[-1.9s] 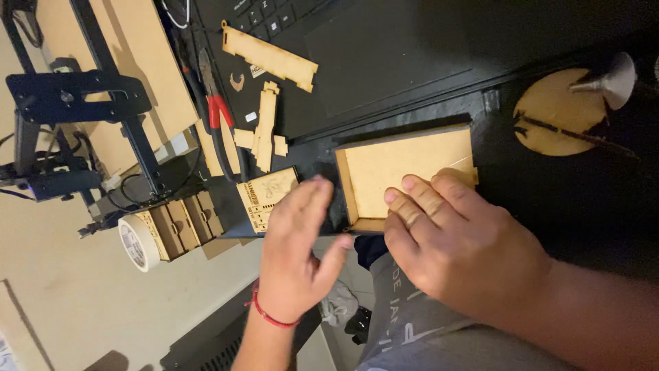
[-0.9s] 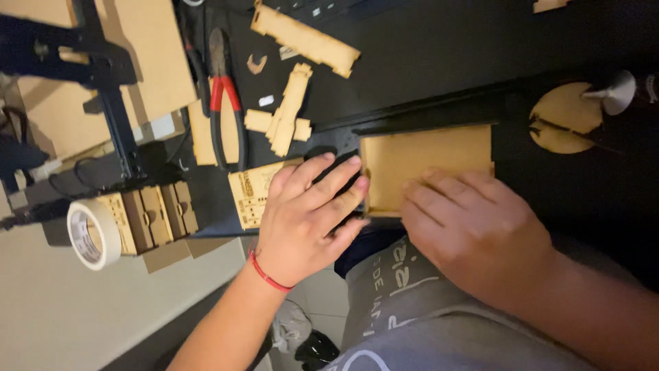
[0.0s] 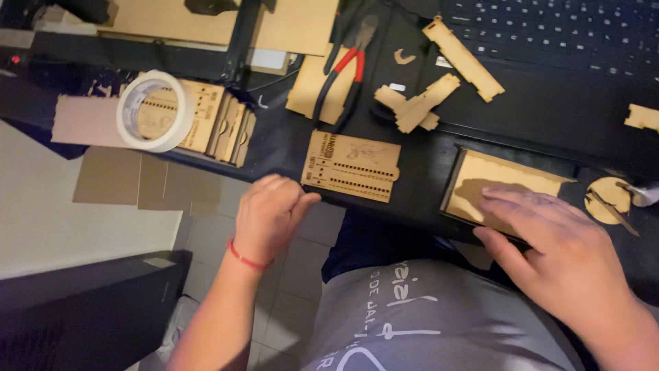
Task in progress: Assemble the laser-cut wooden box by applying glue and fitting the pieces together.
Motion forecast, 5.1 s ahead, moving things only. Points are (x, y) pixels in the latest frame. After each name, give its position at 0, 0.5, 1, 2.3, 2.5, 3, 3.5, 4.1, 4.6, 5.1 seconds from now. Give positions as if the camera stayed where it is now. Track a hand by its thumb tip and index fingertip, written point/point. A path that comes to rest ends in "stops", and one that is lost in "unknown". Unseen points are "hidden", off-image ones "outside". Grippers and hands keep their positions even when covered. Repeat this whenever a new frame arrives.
open wooden box base: (505, 193) (493, 211) stops
engraved perforated wooden panel: (351, 166) (350, 169) (339, 177) (519, 204) (520, 204) (516, 202) (512, 198) (514, 198) (512, 196) (508, 196)
left hand: (319, 197)/(292, 208) (310, 200)/(293, 175) (290, 202)/(282, 192) (446, 217)/(447, 219) (445, 217)/(444, 222) (445, 215)/(441, 224) (439, 214)/(443, 207) (446, 213)/(433, 184) (459, 226)/(473, 133) (457, 222)/(471, 144)
right hand: (481, 231)/(482, 206) (391, 228)/(394, 184) (388, 227)/(385, 198) (564, 194)/(581, 180) (565, 190)/(580, 180) (563, 191)/(571, 181) (564, 187)/(563, 186) (568, 190)/(568, 185) (567, 190)/(569, 182) (564, 190)/(564, 179)

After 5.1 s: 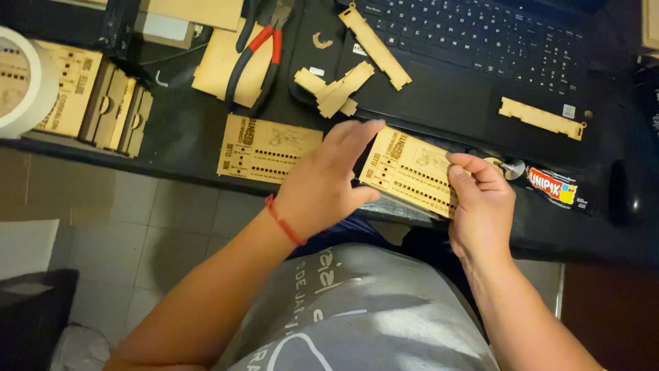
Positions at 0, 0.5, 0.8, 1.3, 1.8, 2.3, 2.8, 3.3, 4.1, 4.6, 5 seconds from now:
open wooden box base: hidden (408, 185) (408, 185) (408, 185) (408, 185) (408, 185) (408, 185) (408, 185) (405, 174) (400, 170) (408, 177)
engraved perforated wooden panel: (414, 173) (416, 171) (416, 171) (417, 168) (416, 167) (414, 167) (412, 168) (415, 170) (406, 164) (402, 163) (410, 169)
left hand: (373, 199)/(383, 123) (358, 168)/(360, 180) (356, 180)/(354, 179) (363, 173)/(357, 183) (358, 172)/(359, 179) (354, 189)/(356, 179) (357, 188)/(355, 183) (360, 190)/(352, 179) (362, 188)/(362, 170) (361, 187)/(361, 168) (365, 190)/(362, 160)
right hand: (455, 166)/(455, 157) (459, 167)/(458, 156) (460, 165)/(459, 156) (461, 162)/(460, 154) (461, 164)/(460, 155) (457, 163)/(456, 155) (453, 164)/(453, 155) (450, 177)/(454, 155) (405, 163)/(411, 132) (405, 158)/(403, 130) (464, 169)/(453, 139)

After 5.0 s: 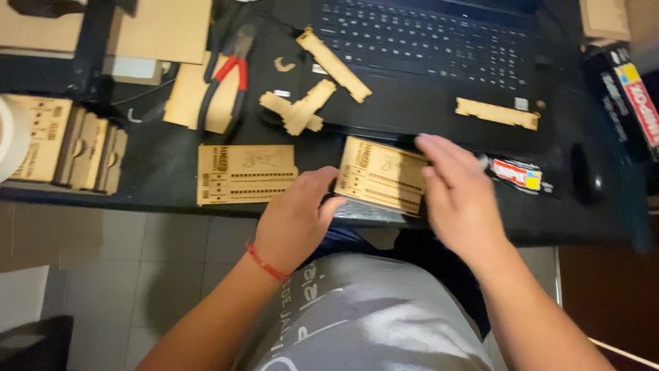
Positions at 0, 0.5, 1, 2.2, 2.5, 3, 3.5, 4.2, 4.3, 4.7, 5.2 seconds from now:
open wooden box base: (382, 183) (388, 182) (390, 184) (399, 189) (388, 190) (383, 184) (376, 182) (379, 183) (381, 184) (386, 185) (380, 181)
engraved perforated wooden panel: (382, 175) (390, 177) (390, 178) (398, 182) (384, 171) (323, 158) stops
left hand: (343, 200)/(336, 172) (358, 203)/(354, 172) (362, 209)/(356, 177) (405, 228)/(410, 148) (398, 211)/(379, 136) (345, 216)/(312, 157) (350, 220)/(315, 209) (357, 215)/(320, 217) (356, 215)/(322, 216) (352, 232)/(336, 233) (386, 213)/(391, 220)
right hand: (430, 170)/(417, 143) (444, 209)/(439, 184) (434, 201)/(439, 173) (466, 189)/(450, 164) (423, 219)/(427, 197) (401, 193)/(401, 163) (362, 160)/(359, 153) (364, 156)/(357, 148) (365, 156)/(357, 150) (431, 157)/(416, 141) (384, 166)/(386, 155)

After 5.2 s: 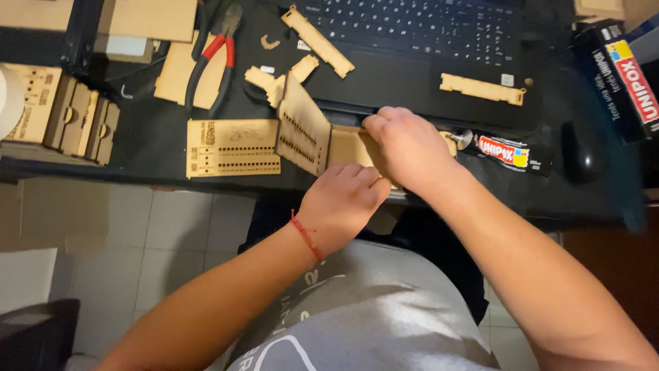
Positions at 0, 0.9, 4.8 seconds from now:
left hand: (370, 187)/(374, 194) (367, 196)/(366, 201) (240, 189)/(220, 150)
right hand: (371, 144)/(373, 134) (394, 148)/(388, 124) unknown

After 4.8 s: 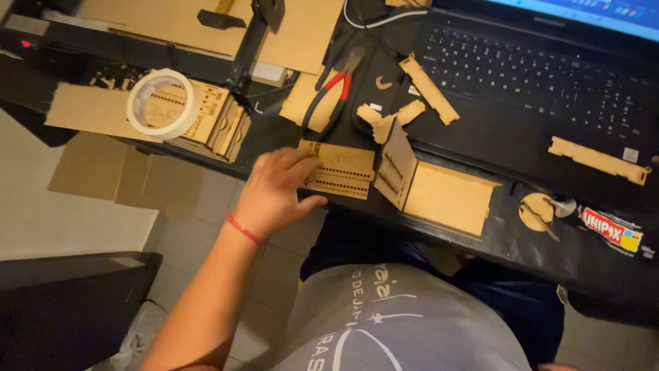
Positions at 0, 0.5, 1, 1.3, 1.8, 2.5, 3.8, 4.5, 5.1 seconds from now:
thin wooden glue applicator stick: (540, 222) (540, 222) (540, 222) (540, 222) (543, 220) (557, 225) (539, 226) (577, 246) (622, 268)
left hand: (327, 202)/(320, 166) (393, 222)/(390, 166) (367, 234)/(362, 229) (413, 279)/(387, 275) (507, 274)/(532, 229) (520, 268)/(516, 230) (514, 257)/(496, 225) (515, 248)/(502, 224) (365, 95)/(348, 113)

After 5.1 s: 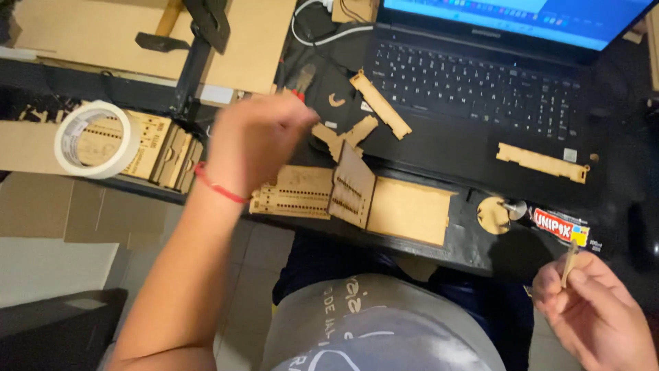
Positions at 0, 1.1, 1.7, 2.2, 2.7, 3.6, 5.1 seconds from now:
thin wooden glue applicator stick: (569, 264) (576, 273) outside outside outside outside outside
short tabbed wooden strip: (353, 136) (377, 79) outside outside outside outside outside
left hand: (311, 118)/(296, 137) (376, 78)/(377, 74) outside outside outside outside (638, 363)/outside
right hand: (572, 276)/(567, 284) (579, 295)/(586, 294) outside outside outside outside outside

